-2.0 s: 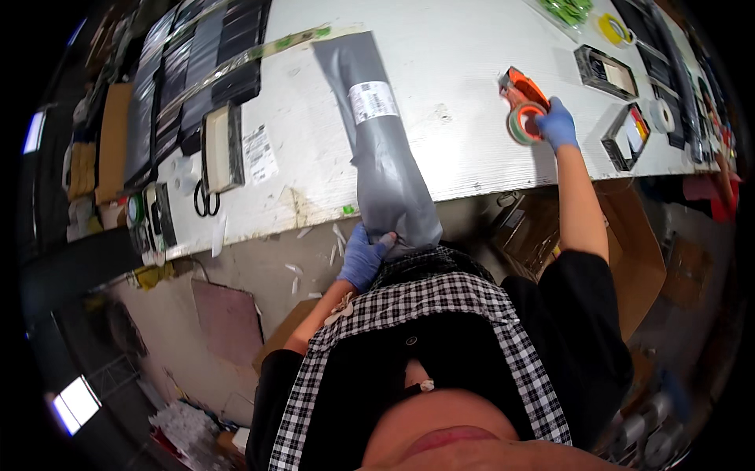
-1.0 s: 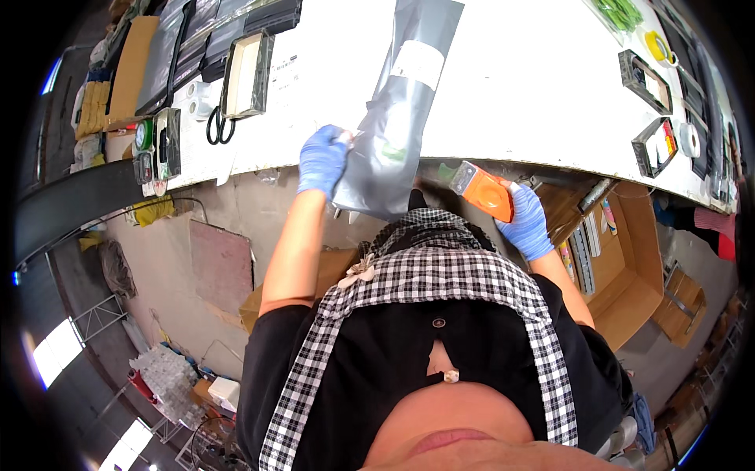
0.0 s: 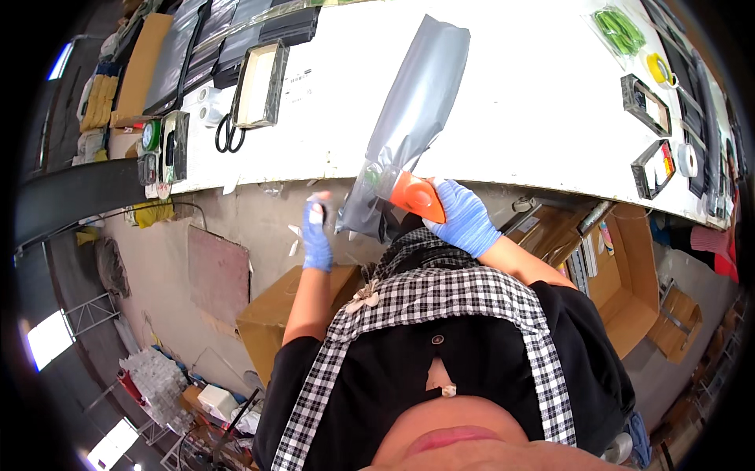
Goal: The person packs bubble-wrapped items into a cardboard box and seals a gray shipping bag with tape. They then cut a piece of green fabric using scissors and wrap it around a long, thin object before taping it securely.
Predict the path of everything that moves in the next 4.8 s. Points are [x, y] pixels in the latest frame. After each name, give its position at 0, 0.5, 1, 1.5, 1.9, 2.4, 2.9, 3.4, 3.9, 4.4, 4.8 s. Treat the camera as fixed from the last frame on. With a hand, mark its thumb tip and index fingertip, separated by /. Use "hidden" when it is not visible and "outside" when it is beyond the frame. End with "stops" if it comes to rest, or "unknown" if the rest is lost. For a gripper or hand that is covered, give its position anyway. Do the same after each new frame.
gray shipping bag with white label: [407, 127] [393, 121] [394, 112] [384, 108] [442, 106] [675, 209] hidden hidden hidden hidden hidden
orange tape dispenser: [415, 197] [445, 229] [506, 215] [472, 159] stops
left hand: [337, 201]/[340, 186] [370, 199]/[361, 186] [352, 177]/[385, 173] [346, 179]/[395, 172] [410, 211]/[424, 187] [400, 165]/[396, 158] [397, 160]/[399, 144] [412, 240]/[417, 213] [378, 242]/[379, 216] [436, 196]/[431, 196] [524, 159]/[517, 152]
right hand: [429, 213]/[431, 179] [463, 245]/[447, 215] [500, 210]/[485, 190] [448, 164]/[466, 112] [450, 154]/[430, 147] [676, 218]/[667, 201] [524, 210]/[522, 208] [494, 214]/[504, 197] [468, 217]/[479, 197] [482, 200]/[482, 194] [526, 198]/[524, 198]

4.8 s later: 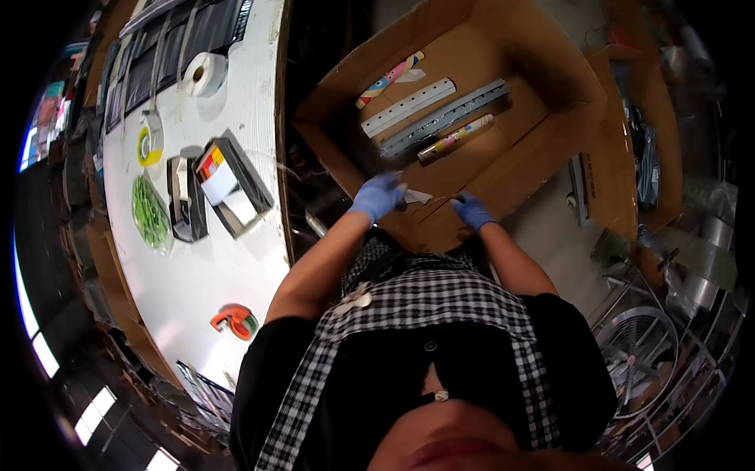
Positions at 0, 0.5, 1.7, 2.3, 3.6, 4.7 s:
white wrapped strips with black clips: [408, 107] [408, 107] [408, 107] [466, 111] [500, 144] [260, 142]
long gray plastic-wrapped strips: [446, 119] [446, 119] [446, 119] [495, 123] [552, 124] [279, 96]
short dark gray wrapped piece: hidden [384, 187] [416, 52] [455, 91] [477, 143] [240, 161]
pink, blue and yellow patterned tube: [390, 79] [390, 79] [402, 22] [454, 74] [476, 126] [225, 80]
yellow and pink patterned tube: [455, 137] [455, 137] [497, 103] [525, 125] [587, 155] [282, 77]
left hand: [404, 188]/[400, 183] [369, 151]/[357, 150] [426, 46]/[399, 28] [467, 74]/[455, 86] [466, 133]/[492, 120] [232, 75]/[234, 82]
right hand: [450, 202]/[453, 201] [453, 183]/[464, 184] [473, 113]/[482, 109] [523, 126]/[511, 120] [580, 163]/[563, 147] [321, 125]/[318, 94]

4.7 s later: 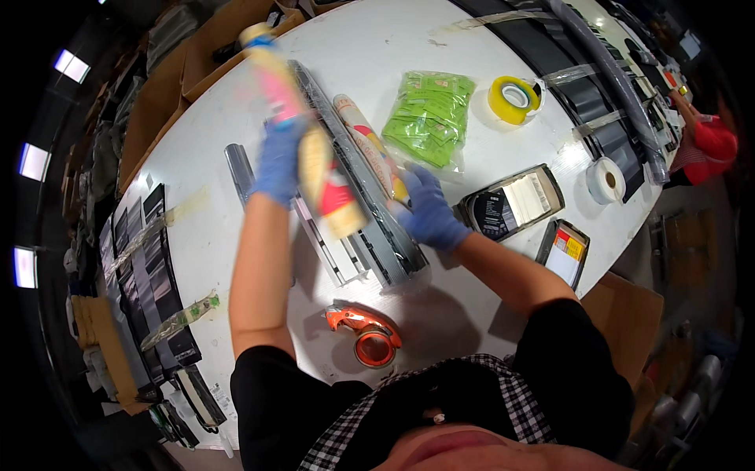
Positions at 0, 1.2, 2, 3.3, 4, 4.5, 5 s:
orange tape dispenser: [367, 334] [383, 372] [518, 333] [501, 321] stops
white tape dispenser with yellow roll: [516, 99] [516, 99] [516, 99] [516, 99] [516, 99] [530, 93] [593, 370]
white wrapped strips with black clips: [323, 235] [323, 235] [323, 235] [351, 324] [319, 332] [302, 346] [350, 308]
pink, blue and yellow patterned tube: [302, 132] [504, 130] stops
yellow and pink patterned tube: [370, 147] [385, 161] stops
left hand: [311, 117]/[310, 123] [388, 367]/[357, 355] [369, 365]/[344, 348] [358, 360]/[353, 346] [374, 383]/[377, 380] [366, 406]/[359, 399] [397, 350]/[399, 339]
right hand: [393, 207]/[400, 170] [438, 309]/[424, 288] [512, 259]/[519, 238] [386, 352]/[404, 317] [514, 117]/[512, 96] [520, 101]/[519, 89] [642, 290]/[619, 260]

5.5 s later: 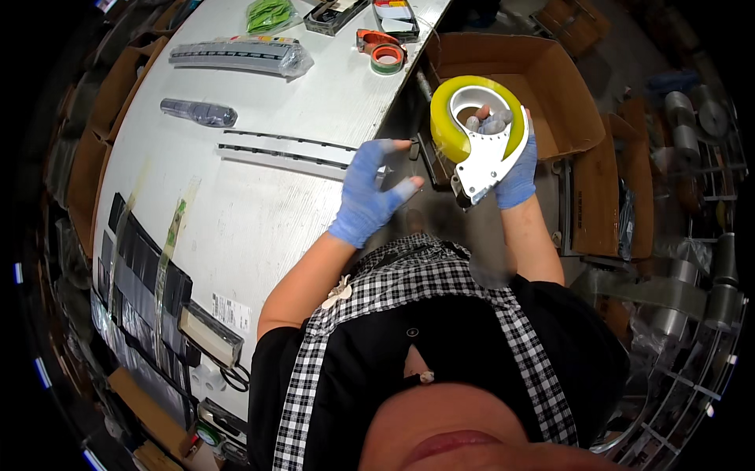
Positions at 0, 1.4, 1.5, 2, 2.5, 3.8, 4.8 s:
white tape dispenser with yellow roll: [479, 133] [463, 156] [465, 156] [464, 156] [454, 127] [440, 116] [415, 218]
white wrapped strips with black clips: [301, 154] [301, 154] [301, 154] [301, 154] [301, 154] [327, 116] [344, 123]
left hand: [416, 183]/[404, 144] [418, 194]/[414, 176] [418, 189]/[422, 179] [417, 190]/[418, 188] [397, 186]/[398, 185] [368, 156]/[391, 120] [388, 156]/[404, 115]
right hand: [530, 113]/[503, 100] [513, 127]/[483, 120] [513, 127]/[482, 122] [516, 132]/[491, 123] [486, 100]/[466, 88] [456, 94]/[440, 91] [457, 190]/[405, 192]

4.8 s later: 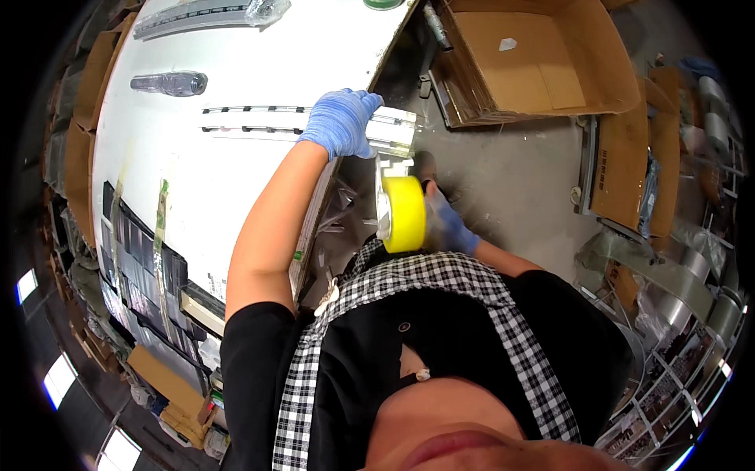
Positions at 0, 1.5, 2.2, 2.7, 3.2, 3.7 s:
white tape dispenser with yellow roll: [400, 207] [313, 62] [317, 85] [449, 83] [444, 109] [413, 91]
white wrapped strips with black clips: [309, 124] [297, 147] [264, 166] [300, 120] stops
left hand: [365, 147]/[373, 101] [375, 164]/[379, 125] [170, 144]/[177, 143] [421, 159]/[394, 113] [416, 172]/[416, 174] [393, 166]/[389, 168]
right hand: [441, 168]/[388, 181] [395, 136]/[392, 100] [351, 105]/[342, 89] [483, 47]/[455, 43] [470, 64]/[452, 65] [419, 60]/[408, 65]

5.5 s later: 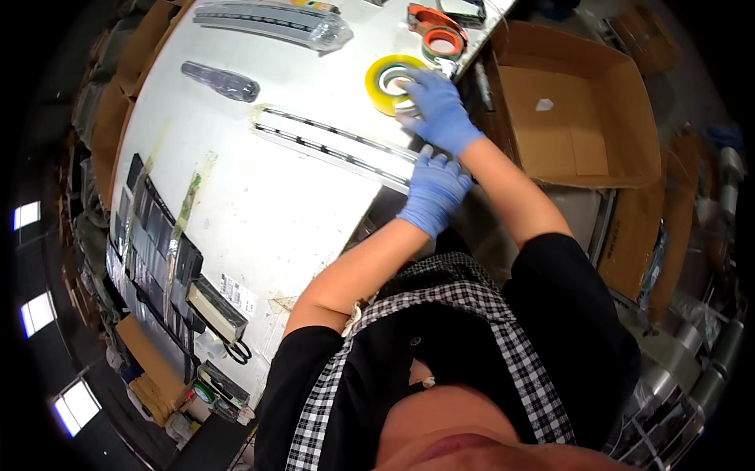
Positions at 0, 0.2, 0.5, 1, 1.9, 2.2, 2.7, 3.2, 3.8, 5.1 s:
white tape dispenser with yellow roll: [399, 86] [409, 65] [409, 65] [409, 65] [409, 65] [409, 65] [409, 65] [409, 65] hidden hidden
white wrapped strips with black clips: [348, 150] [349, 147] [308, 123] [285, 132] [283, 150] [312, 157] [307, 148] hidden hidden hidden
long green translucent sheet: [652, 299] [652, 299] [652, 299] [652, 299] [652, 299] [652, 299] [652, 299] [652, 299] [652, 299] [635, 297]
left hand: [457, 186]/[458, 177] [451, 188]/[451, 172] [388, 151]/[387, 135] [381, 153]/[380, 135] [365, 178]/[357, 158] [412, 182]/[395, 164] [441, 210]/[442, 193] [489, 186]/[490, 171] [608, 222]/[607, 211] [578, 285]/[572, 285]
right hand: [409, 117]/[410, 87] [455, 145]/[430, 149] [403, 126]/[388, 149] [504, 217]/[499, 219] [559, 215]/[553, 213] [559, 220]/[554, 219] [507, 215]/[506, 208] [564, 259]/[563, 258] [603, 306]/[597, 308] [587, 289]/[584, 291]

